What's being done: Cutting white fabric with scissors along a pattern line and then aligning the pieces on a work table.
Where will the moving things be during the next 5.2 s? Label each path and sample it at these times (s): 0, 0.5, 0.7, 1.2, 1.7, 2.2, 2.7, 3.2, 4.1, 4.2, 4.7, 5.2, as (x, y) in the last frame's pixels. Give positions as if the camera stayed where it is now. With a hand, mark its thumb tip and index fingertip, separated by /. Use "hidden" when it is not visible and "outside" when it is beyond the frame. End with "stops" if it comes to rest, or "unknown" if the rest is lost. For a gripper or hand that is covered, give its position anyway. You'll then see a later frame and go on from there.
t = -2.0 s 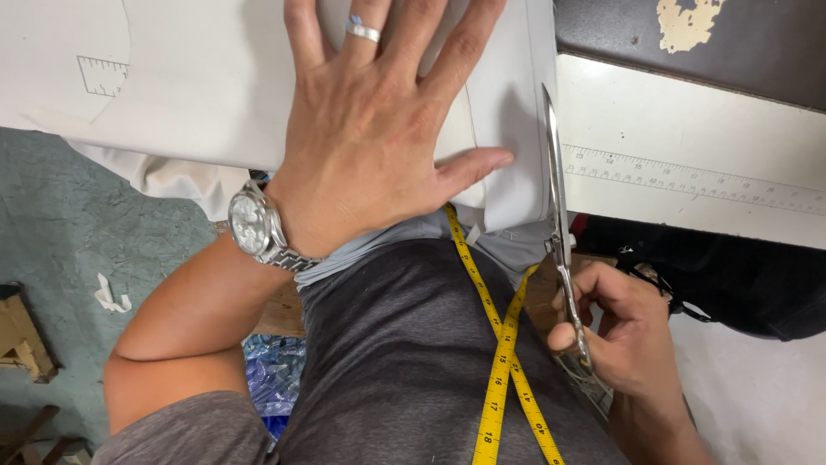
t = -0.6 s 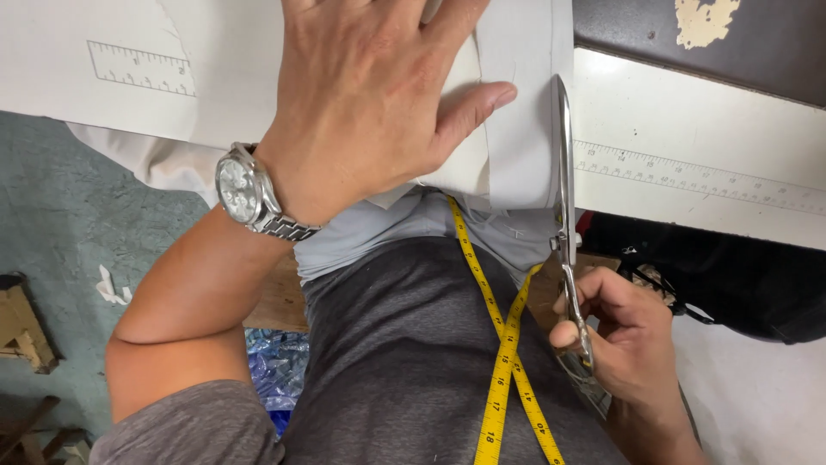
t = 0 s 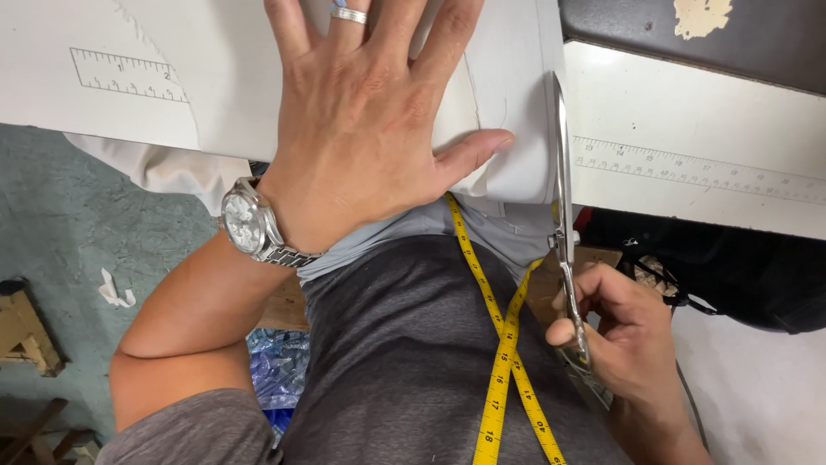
white fabric piece with waistband: (374, 84) (377, 86) (380, 86) (376, 78) (373, 83) (377, 88) (376, 90) (384, 91) (393, 91) (393, 90) (399, 92) (406, 95)
left hand: (512, 134)/outside (514, 157)/outside (506, 101)/outside (512, 140)/outside (512, 127)/(507, 12) (496, 149)/(496, 42) (493, 164)/(488, 64) (488, 154)/(488, 77) (489, 159)/(487, 92) (485, 152)/(480, 82) (490, 161)/(482, 95) (492, 170)/(492, 107)
right hand: (548, 333)/(565, 313) (549, 326)/(564, 305) (548, 328)/(563, 308) (547, 327)/(564, 309) (548, 324)/(563, 309) (549, 328)/(567, 311) (554, 331)/(567, 311) (559, 332)/(571, 314) (563, 334)/(574, 314) stops

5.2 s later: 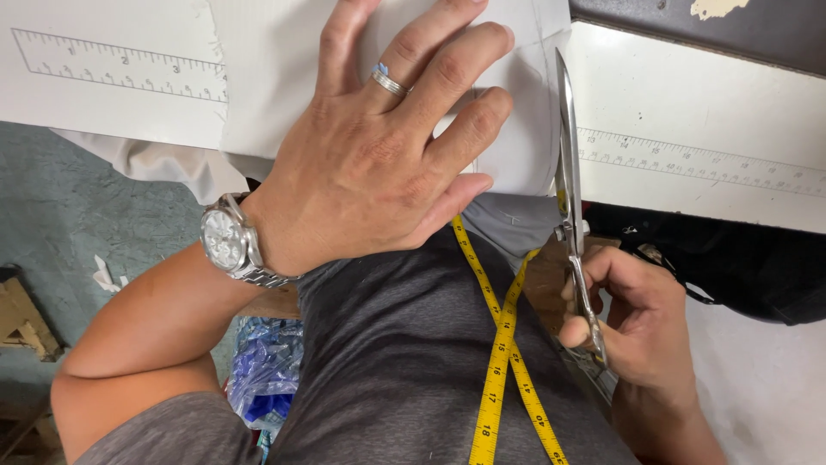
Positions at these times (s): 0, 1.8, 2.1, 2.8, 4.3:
metal tailor scissors: (573, 229) outside (785, 73) (534, 223) (551, 230)
white fabric piece with waistband: (394, 84) hidden (288, 14) (273, 47) (275, 58)
right hand: (561, 332)/(575, 303) (817, 30)/(797, 31) unknown

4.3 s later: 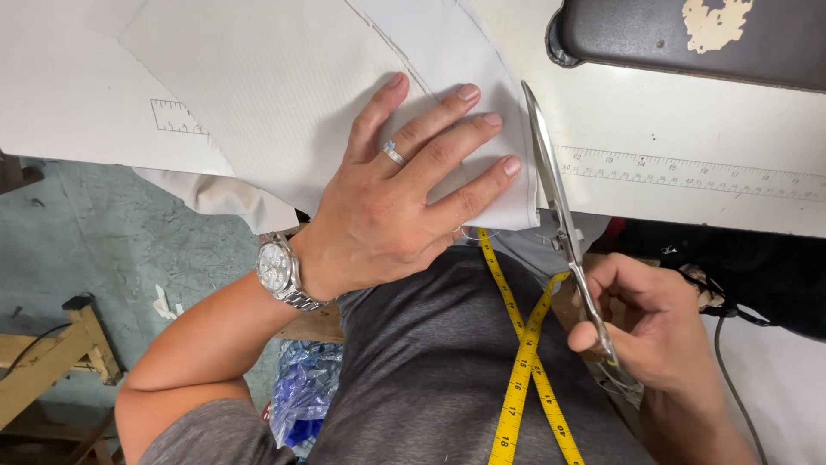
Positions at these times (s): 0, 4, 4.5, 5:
metal tailor scissors: (568, 238) outside stops
white fabric piece with waistband: (329, 103) outside outside (689, 334)
left hand: (474, 183)/(511, 165) outside outside (517, 318)/(462, 307)

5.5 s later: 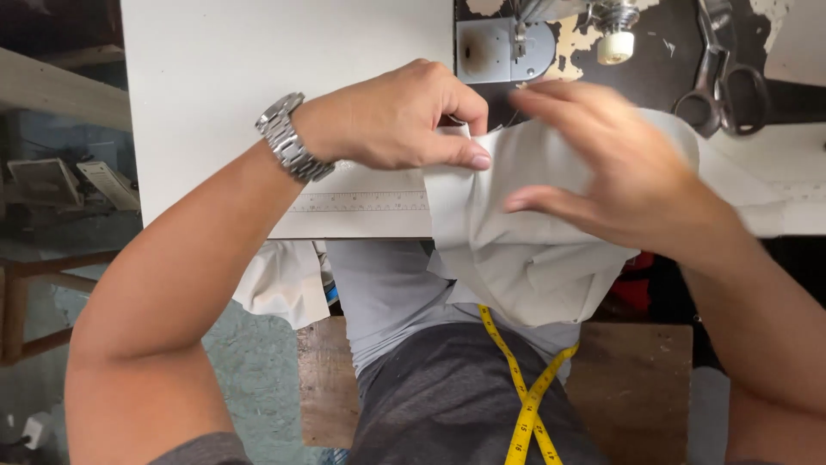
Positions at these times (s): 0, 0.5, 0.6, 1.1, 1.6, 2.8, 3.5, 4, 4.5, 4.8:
white fabric piece with waistband: (555, 226) (569, 216) (578, 237) (688, 291) (588, 285) (730, 226) (561, 176) (567, 150) (570, 182) (577, 177)
left hand: (488, 166)/(459, 161) (526, 224)/(501, 225) (526, 253)/(514, 251) (571, 397)/(541, 376) (570, 284)/(553, 280) (655, 322)/(682, 235) (506, 123)/(495, 95) (524, 178)/(506, 108) (508, 127)/(503, 72) (513, 104)/(516, 92)
right hand: (514, 214)/(518, 96) (530, 152)/(555, 155) (562, 187)/(633, 205) (719, 229)/(719, 179) (593, 259)/(642, 246) (730, 155)/(732, 136) (518, 188)/(532, 100) (616, 74)/(622, 67) (518, 132)/(528, 114) (524, 137)/(527, 125)

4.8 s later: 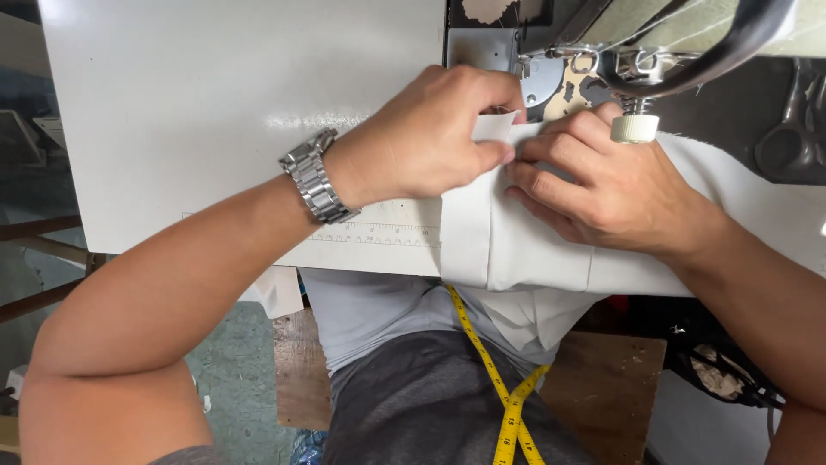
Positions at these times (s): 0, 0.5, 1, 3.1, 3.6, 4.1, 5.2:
white fabric piece with waistband: (568, 245) (567, 248) (570, 230) (594, 189) (598, 220) (612, 260) (610, 245)
left hand: (505, 144)/(510, 129) (504, 161)/(496, 119) (495, 214)/(491, 140) (522, 196)/(527, 99) (430, 355)/(435, 336) (491, 359)/(505, 345) (495, 350)/(479, 350)
right hand: (515, 182)/(519, 171) (511, 185)/(500, 150) (531, 102)/(581, 76) (772, 143)/(781, 162) unknown

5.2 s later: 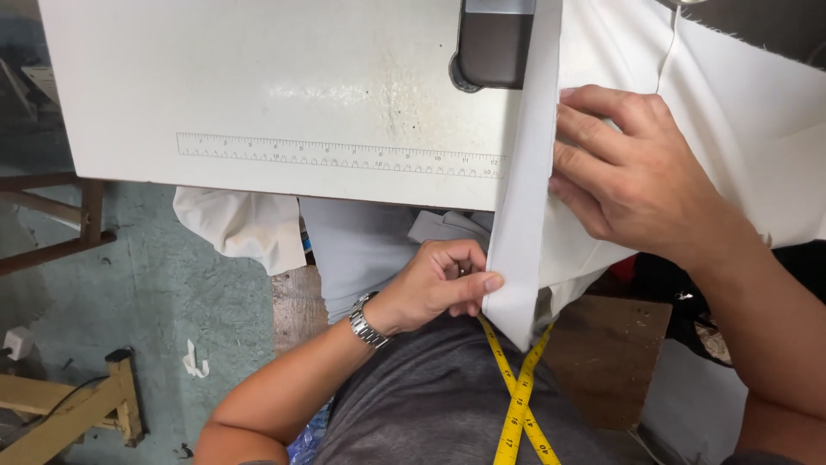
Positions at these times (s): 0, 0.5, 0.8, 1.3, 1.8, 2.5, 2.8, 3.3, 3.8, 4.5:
white fabric piece with waistband: (632, 155) (633, 149) (631, 155) (621, 130) (623, 124) (651, 138) (657, 158) (676, 167) (665, 146) (659, 142)
left hand: (498, 283)/(481, 286) (553, 173)/(562, 106) (507, 161)/(536, 80) (501, 170)/(533, 84) (497, 140)/(535, 43) (448, 229)/(466, 215) (490, 288)/(518, 289) (514, 327)/(508, 331) (534, 345)/(520, 345) (557, 185)/(567, 153)
right hand: (552, 159)/(539, 148) (528, 191)/(519, 164) (556, 152)/(592, 26) (563, 142)/outside (588, 101)/(623, 16) (531, 159)/(533, 94) (545, 171)/(534, 110) (554, 181)/(535, 119) (559, 182)/(543, 138) (551, 193)/(540, 163)

